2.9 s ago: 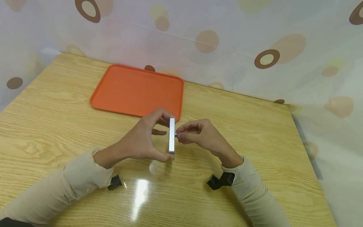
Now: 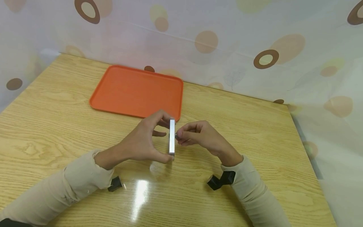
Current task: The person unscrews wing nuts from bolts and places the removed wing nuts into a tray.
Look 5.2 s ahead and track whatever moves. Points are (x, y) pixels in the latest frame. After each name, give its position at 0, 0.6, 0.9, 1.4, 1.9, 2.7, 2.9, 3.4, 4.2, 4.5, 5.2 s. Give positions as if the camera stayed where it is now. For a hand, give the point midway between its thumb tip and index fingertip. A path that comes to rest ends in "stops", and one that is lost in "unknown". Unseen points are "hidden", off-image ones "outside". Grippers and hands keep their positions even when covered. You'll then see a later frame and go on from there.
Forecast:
left hand: (179, 139) (179, 139) (177, 134) (176, 132) (176, 132) (178, 137) stops
right hand: (183, 134) (182, 132) (187, 124) (184, 130) (184, 131) (184, 131) (183, 132) (183, 133) (186, 126) (185, 129) (184, 130)

